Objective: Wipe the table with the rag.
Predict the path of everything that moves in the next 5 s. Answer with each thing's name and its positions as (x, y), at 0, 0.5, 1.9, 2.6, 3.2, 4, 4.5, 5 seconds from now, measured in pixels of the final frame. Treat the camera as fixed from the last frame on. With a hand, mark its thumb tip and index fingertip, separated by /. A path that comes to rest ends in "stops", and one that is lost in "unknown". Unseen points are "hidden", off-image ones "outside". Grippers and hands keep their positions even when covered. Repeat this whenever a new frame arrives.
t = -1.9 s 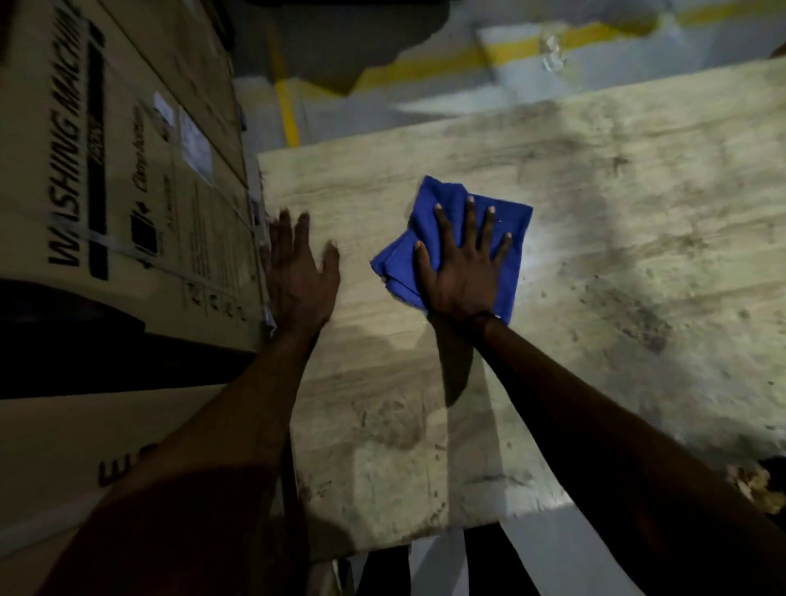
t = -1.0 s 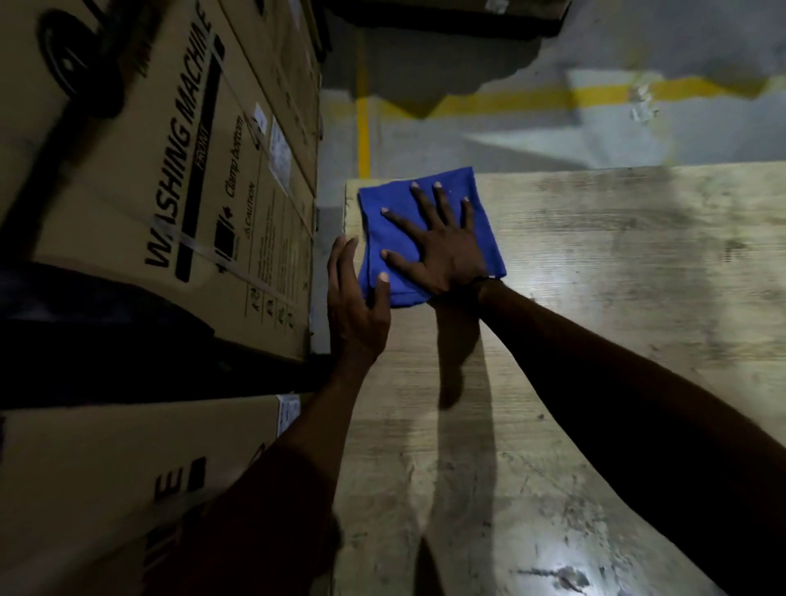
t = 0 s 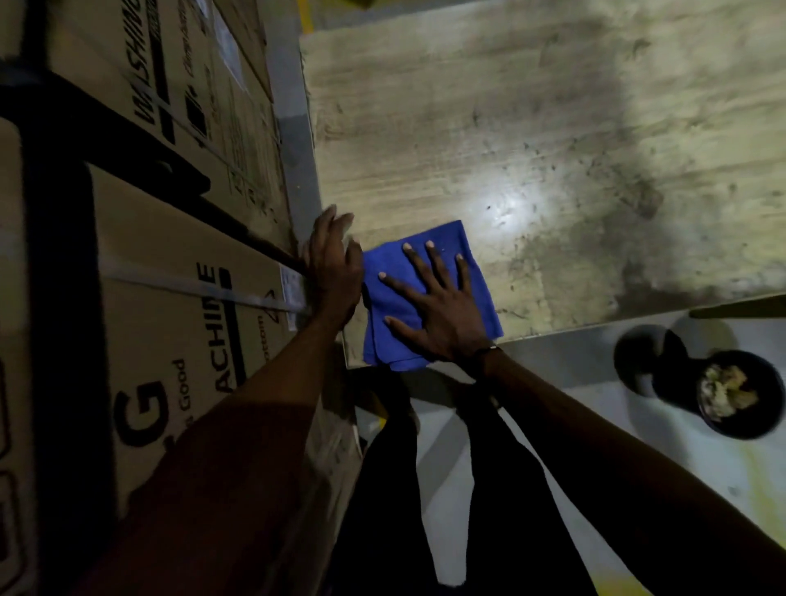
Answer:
blue rag: (426, 296) (480, 318) (604, 280) (745, 261) outside outside outside outside
left hand: (351, 242)/(350, 222) (400, 249)/(402, 214) (574, 206)/(589, 173) (720, 195)/(738, 171) (743, 191)/(756, 171) outside outside outside
right hand: (389, 315)/(390, 268) (448, 310)/(484, 284) (589, 265)/(631, 265) (735, 241)/(775, 244) outside outside outside outside

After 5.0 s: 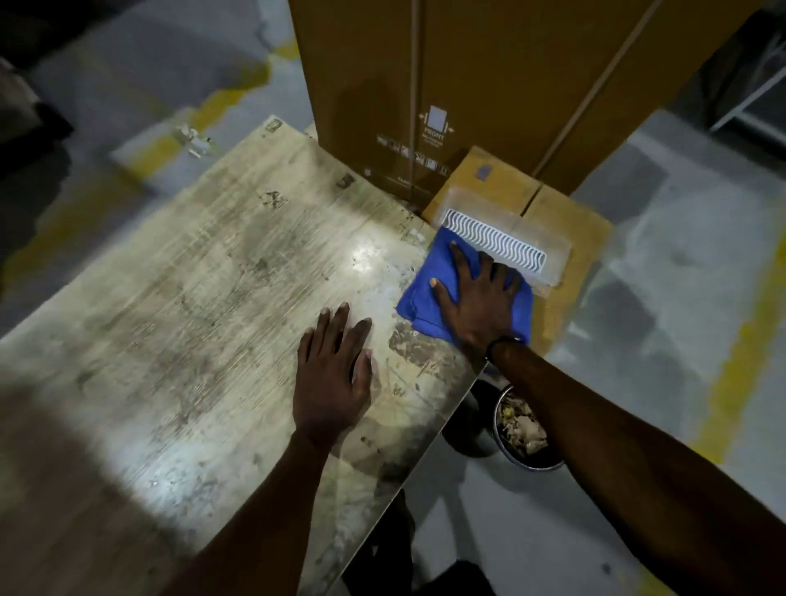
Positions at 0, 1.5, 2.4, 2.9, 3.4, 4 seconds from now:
blue rag: (464, 292) (323, 189) (248, 171) (147, 263) (49, 348) outside
left hand: (362, 352)/(363, 321) (256, 241)/(224, 222) (252, 247)/(218, 233) (81, 383)/(46, 368) outside outside
right hand: (437, 279)/(461, 246) (302, 192)/(313, 157) (207, 176)/(226, 162) (97, 279)/(121, 251) outside/(15, 332) outside

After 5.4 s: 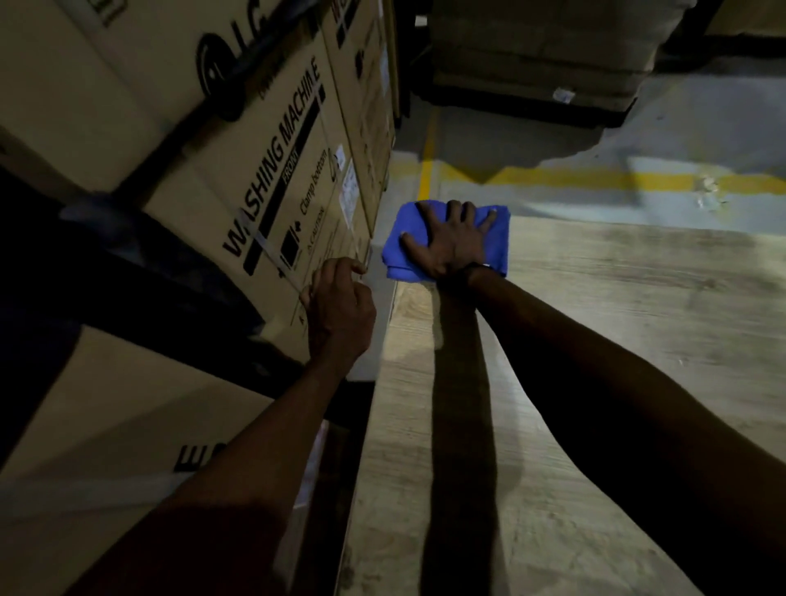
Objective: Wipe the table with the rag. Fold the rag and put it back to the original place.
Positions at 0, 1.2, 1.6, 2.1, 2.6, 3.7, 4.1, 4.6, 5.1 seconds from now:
blue rag: (447, 241) outside (643, 476) outside outside outside outside hidden hidden
left hand: (355, 292)/(361, 276) (385, 489)/(390, 441) (539, 459)/(525, 412) (703, 419)/(676, 370) (697, 414)/(673, 367) outside outside unknown
right hand: (401, 239)/(422, 208) outside/(499, 558) (577, 493)/(587, 420) (765, 482)/(779, 414) outside outside outside unknown

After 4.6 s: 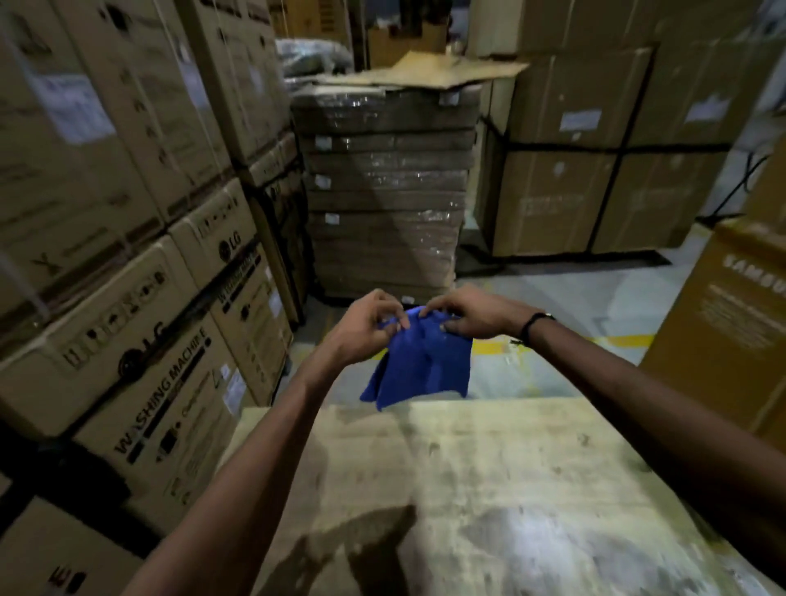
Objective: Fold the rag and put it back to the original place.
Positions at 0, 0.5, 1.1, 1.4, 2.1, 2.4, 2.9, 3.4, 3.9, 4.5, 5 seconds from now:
blue rag: (422, 356) (426, 331) (417, 319) (417, 303) (412, 296) (397, 302) (389, 337) (411, 409) (499, 556) outside outside
left hand: (393, 329)/(405, 329) (417, 284)/(416, 278) (422, 271)/(403, 252) (402, 274)/(397, 266) (397, 289)/(383, 269) (383, 282)/(394, 278) (368, 328)/(366, 294) (398, 420)/(399, 372) outside/(487, 490) outside outside
right hand: (448, 325)/(422, 313) (435, 279)/(432, 250) (427, 283)/(423, 244) (427, 271)/(430, 234) (414, 279)/(421, 266) (412, 270)/(400, 274) (396, 324)/(393, 307) (425, 424)/(425, 372) (517, 589)/(520, 503) outside outside

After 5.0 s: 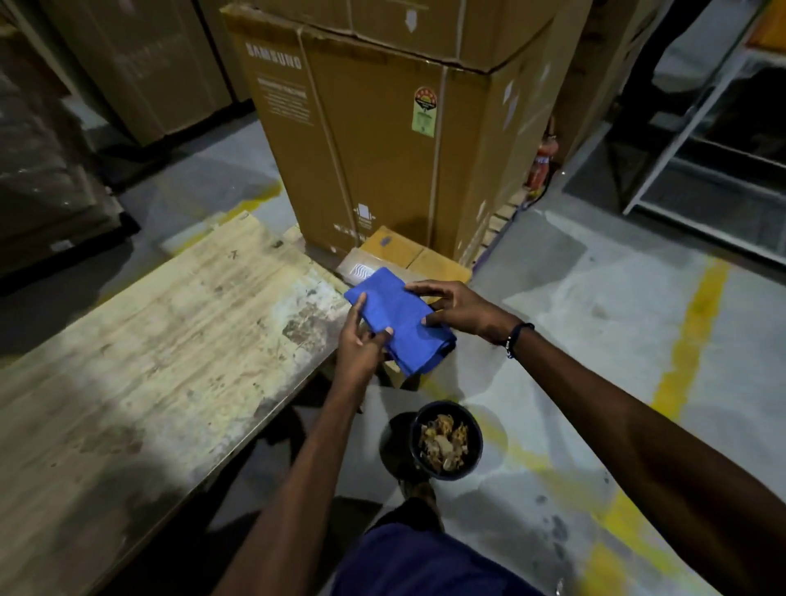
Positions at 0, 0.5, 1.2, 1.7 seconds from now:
blue rag: (400, 321) (405, 266) (388, 266) (383, 272)
left hand: (391, 329)/(367, 295) (398, 281)/(376, 262) (390, 269)/(368, 271) (387, 277)/(370, 269)
right hand: (426, 323)/(406, 290) (429, 263)/(406, 246) (413, 263)/(392, 257) (406, 272)/(390, 264)

